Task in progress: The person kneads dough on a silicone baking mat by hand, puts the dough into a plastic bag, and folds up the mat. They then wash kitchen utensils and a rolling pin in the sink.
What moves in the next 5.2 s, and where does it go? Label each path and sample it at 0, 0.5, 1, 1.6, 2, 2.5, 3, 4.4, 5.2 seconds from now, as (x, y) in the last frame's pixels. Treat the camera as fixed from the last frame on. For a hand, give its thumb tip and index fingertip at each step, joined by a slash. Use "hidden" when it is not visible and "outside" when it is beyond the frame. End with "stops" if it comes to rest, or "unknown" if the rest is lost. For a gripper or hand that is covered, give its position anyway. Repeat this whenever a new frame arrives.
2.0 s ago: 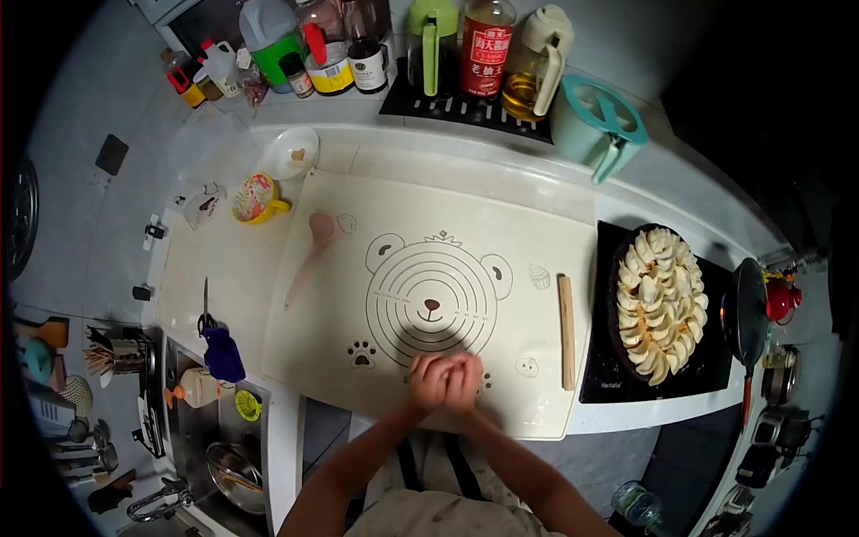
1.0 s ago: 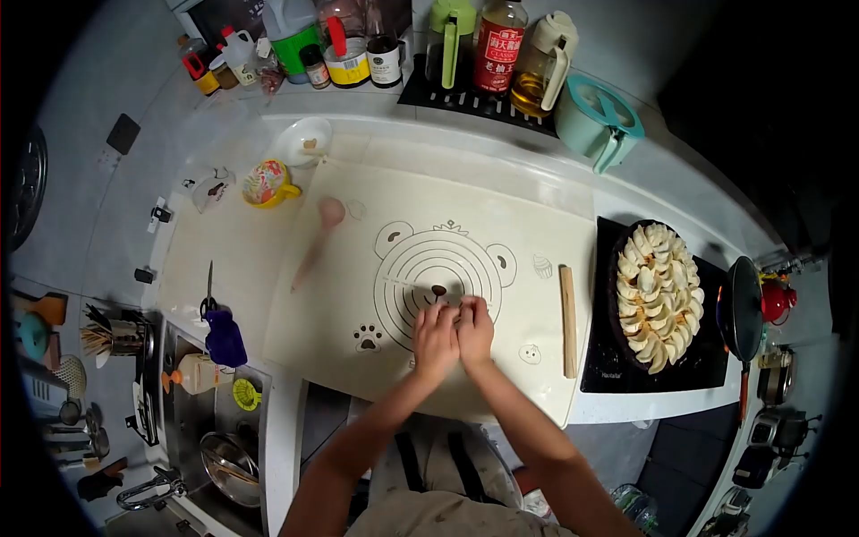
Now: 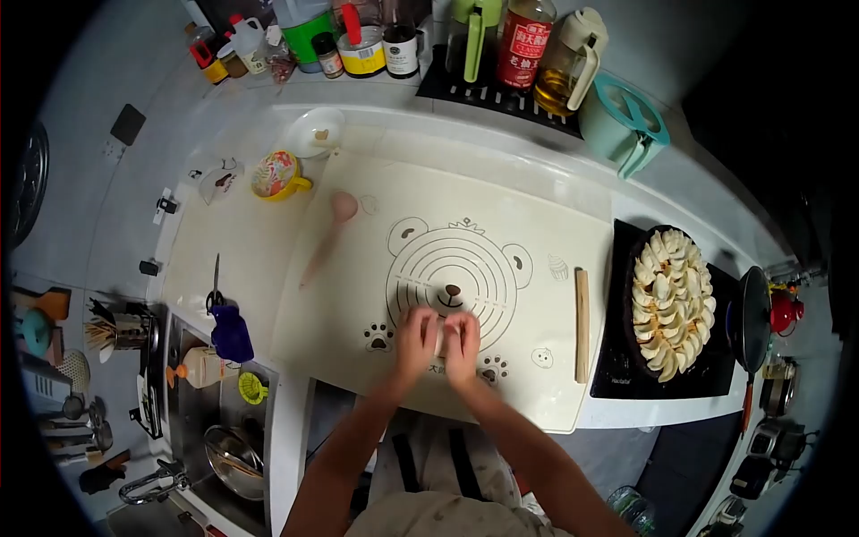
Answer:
white dough ball: (440, 338) (423, 287) (442, 339) (440, 269) (439, 299) (427, 294) hidden (491, 367) (536, 395)
left hand: (433, 319)/(432, 316) (411, 288)/(415, 279) (428, 318)/(434, 307) (428, 271)/(433, 262) (434, 276)/(436, 283) (418, 292)/(422, 286) (415, 270)/(416, 272) (486, 369)/(489, 357) (532, 407)/(539, 380)
right hand: (451, 327)/(449, 324) (434, 272)/(432, 268) (448, 302)/(441, 302) (458, 254)/(458, 258) (453, 293)/(453, 289) (437, 285)/(434, 283) (425, 278)/(425, 274) (508, 361)/(504, 352) (564, 389)/(569, 380)

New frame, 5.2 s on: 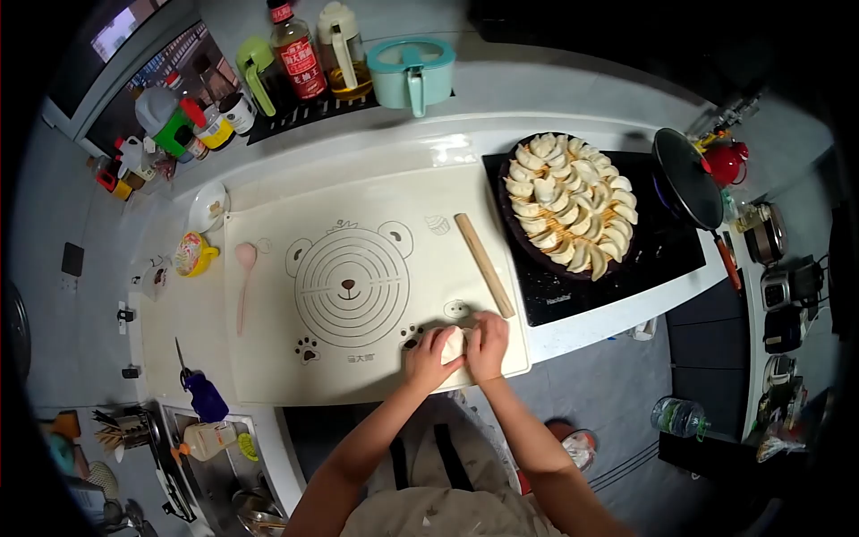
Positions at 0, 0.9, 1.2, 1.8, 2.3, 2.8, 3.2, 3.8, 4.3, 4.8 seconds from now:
white dough ball: (454, 345) (487, 352) (491, 314) (455, 334) (443, 298) (442, 307) (434, 290) (416, 300) (392, 296) (378, 311)
left hand: (461, 359)/(452, 330) (490, 359)/(478, 344) (493, 320)/(483, 307) (451, 313)/(445, 319) (436, 270)/(432, 273) (437, 296)/(433, 291) (418, 262)/(417, 271) (405, 298)/(408, 293) (371, 264)/(386, 266) (382, 316)/(368, 308)
right hand: (477, 328)/(478, 317) (511, 340)/(496, 334) (496, 314)/(495, 300) (467, 318)/(460, 318) (443, 265)/(445, 268) (452, 293)/(449, 288) (433, 257)/(433, 253) (422, 300)/(422, 287) (374, 264)/(375, 254) (388, 297)/(380, 295)

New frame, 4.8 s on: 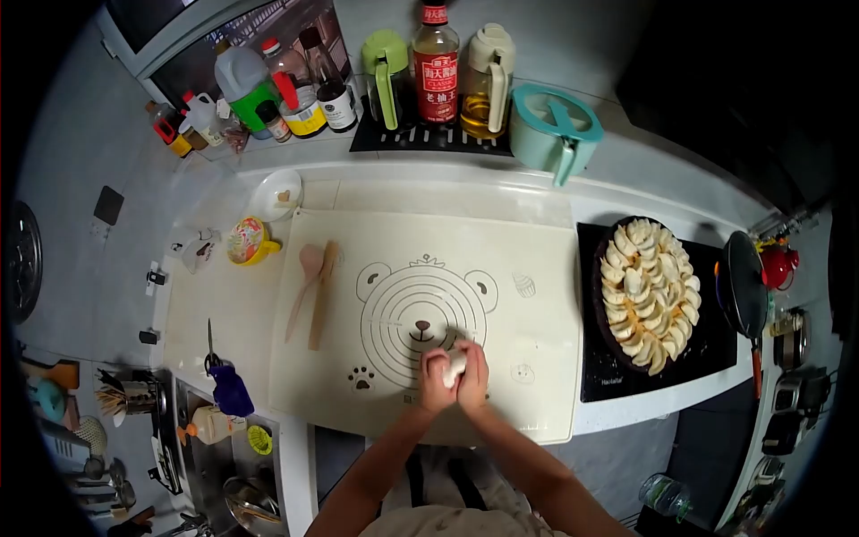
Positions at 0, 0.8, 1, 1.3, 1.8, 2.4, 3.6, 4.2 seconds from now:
white dough ball: (455, 367) (464, 362) (451, 363) (450, 358) (449, 351) hidden (449, 323) (452, 372)
left hand: (457, 371)/(447, 363) (460, 344)/(457, 351) (466, 376)/(462, 379) (465, 297)/(462, 299) (456, 318)/(451, 314) (455, 307)/(452, 301) (427, 305)/(426, 301) (450, 358)/(445, 354)
right hand: (469, 355)/(460, 350) (474, 346)/(468, 344) (478, 355)/(473, 352) (462, 306)/(463, 297) (457, 327)/(453, 313) (463, 297)/(460, 293) (445, 278)/(446, 280) (465, 349)/(454, 352)

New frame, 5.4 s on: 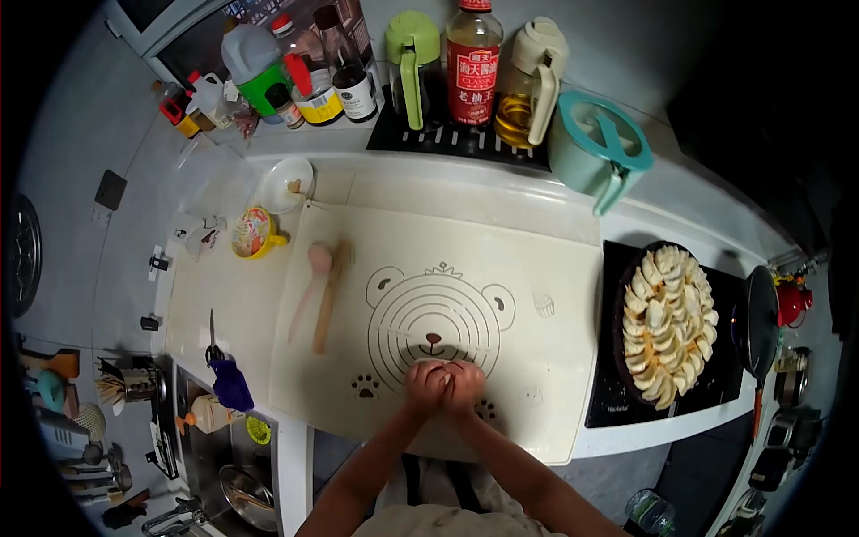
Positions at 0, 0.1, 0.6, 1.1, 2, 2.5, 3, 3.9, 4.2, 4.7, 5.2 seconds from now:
white dough ball: hidden hidden (440, 355) (442, 356) (447, 361) (438, 333) (457, 401) (461, 388) (475, 384) (460, 372) (482, 383)
left hand: (450, 374)/(445, 370) (451, 359)/(445, 352) (440, 312)/(439, 325) (445, 354)/(442, 342) (439, 354)/(439, 349) (427, 288)/(434, 304) (448, 365)/(442, 372) (464, 346)/(462, 350) (475, 386)/(473, 386) (467, 303)/(457, 308) (478, 380)/(480, 373)
right hand: (448, 370)/(449, 362) (448, 353)/(450, 346) (451, 321)/(453, 314) (449, 356)/(451, 340) (454, 357)/(455, 347) (451, 298)/(453, 305) (468, 399)/(468, 393) (481, 369)/(480, 354) (493, 373)/(486, 368) (481, 318)/(474, 315) (490, 371)/(487, 362)

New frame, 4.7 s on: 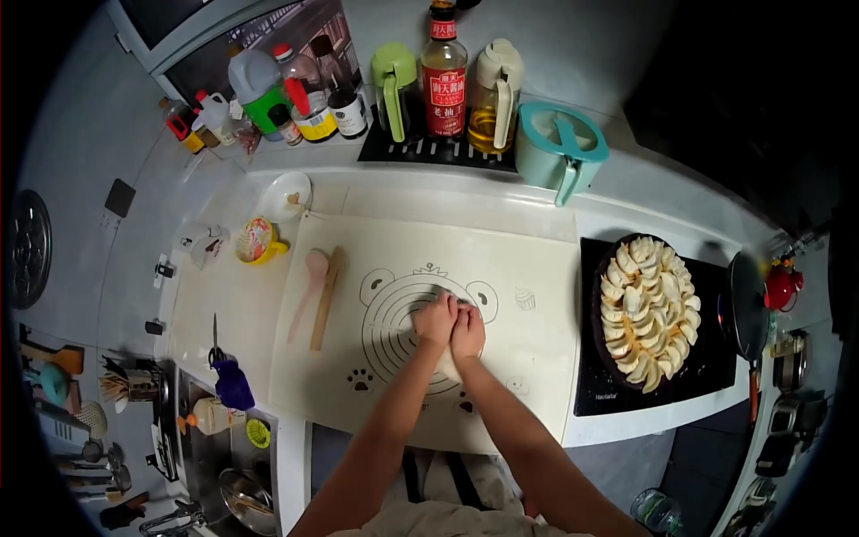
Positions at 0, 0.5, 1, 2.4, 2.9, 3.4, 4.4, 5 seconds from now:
white dough ball: (448, 362) (468, 370) (467, 339) (450, 352) (459, 353) (466, 354) (441, 359) (491, 388)
left hand: (452, 298)/(443, 303) (464, 366)/(465, 359) (465, 289)/(463, 282) (443, 337)/(442, 332) (443, 323)/(439, 319) (444, 335)/(447, 335) (434, 303)/(429, 309) (542, 429)/(542, 423)
right hand: (465, 310)/(459, 309) (476, 359)/(472, 350) (478, 287)/(480, 277) (463, 340)/(452, 327) (447, 314)/(443, 305) (487, 328)/(484, 336) (449, 296)/(448, 296) (538, 429)/(542, 419)

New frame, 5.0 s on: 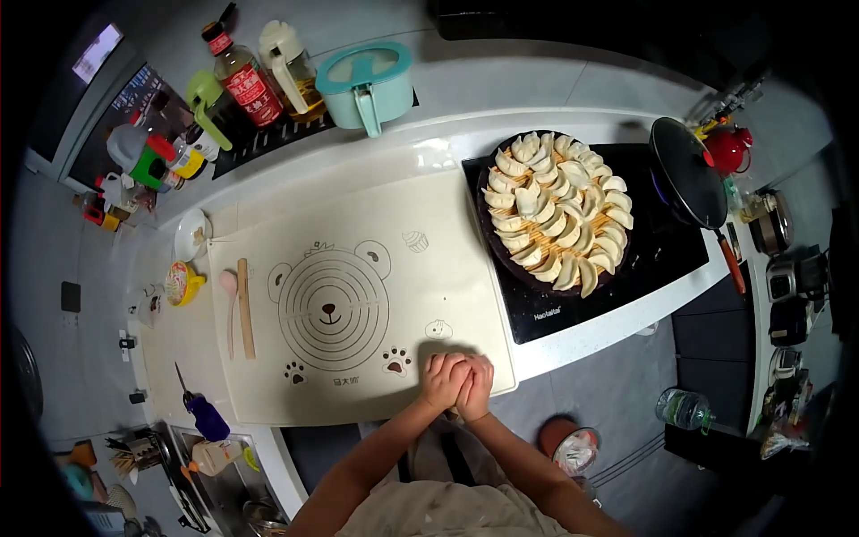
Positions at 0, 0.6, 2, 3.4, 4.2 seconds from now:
white dough ball: (403, 341) (465, 354) (417, 355) (467, 308) (442, 312)
left hand: (471, 369)/(467, 363) (461, 298)/(457, 308) (415, 350)/(413, 346) (460, 288)/(453, 287) (438, 283)/(429, 292)
right hand: (467, 371)/(466, 358) (472, 303)/(469, 299) (416, 357)/(417, 344) (480, 317)/(480, 307) (456, 297)/(455, 288)

